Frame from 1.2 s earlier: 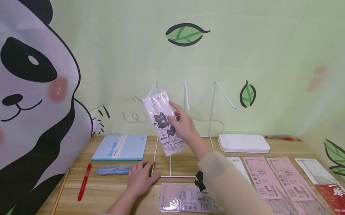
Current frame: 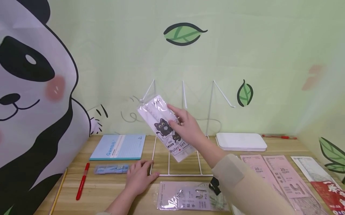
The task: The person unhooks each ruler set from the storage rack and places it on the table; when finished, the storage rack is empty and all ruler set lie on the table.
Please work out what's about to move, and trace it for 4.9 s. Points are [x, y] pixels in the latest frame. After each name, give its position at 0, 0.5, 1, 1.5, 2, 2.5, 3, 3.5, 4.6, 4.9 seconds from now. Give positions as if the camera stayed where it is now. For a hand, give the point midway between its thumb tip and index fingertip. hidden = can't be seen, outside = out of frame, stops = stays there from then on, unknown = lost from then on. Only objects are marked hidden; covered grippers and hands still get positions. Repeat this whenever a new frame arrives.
white ruler set with black cat print: [167, 128] [167, 130] [167, 130] [178, 146] [191, 171] [197, 192] [198, 203] [197, 210] [191, 213] [191, 214]
right hand: [167, 112] [167, 115] [168, 115] [174, 128] [181, 150] [183, 171] [184, 184] [185, 193] [178, 205] [177, 206]

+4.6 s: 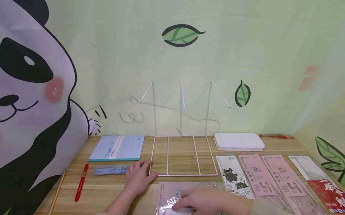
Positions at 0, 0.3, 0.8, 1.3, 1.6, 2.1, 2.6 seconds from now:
right hand: [177, 205] [175, 206] [175, 207] [177, 202] [188, 184] [212, 161] [227, 155]

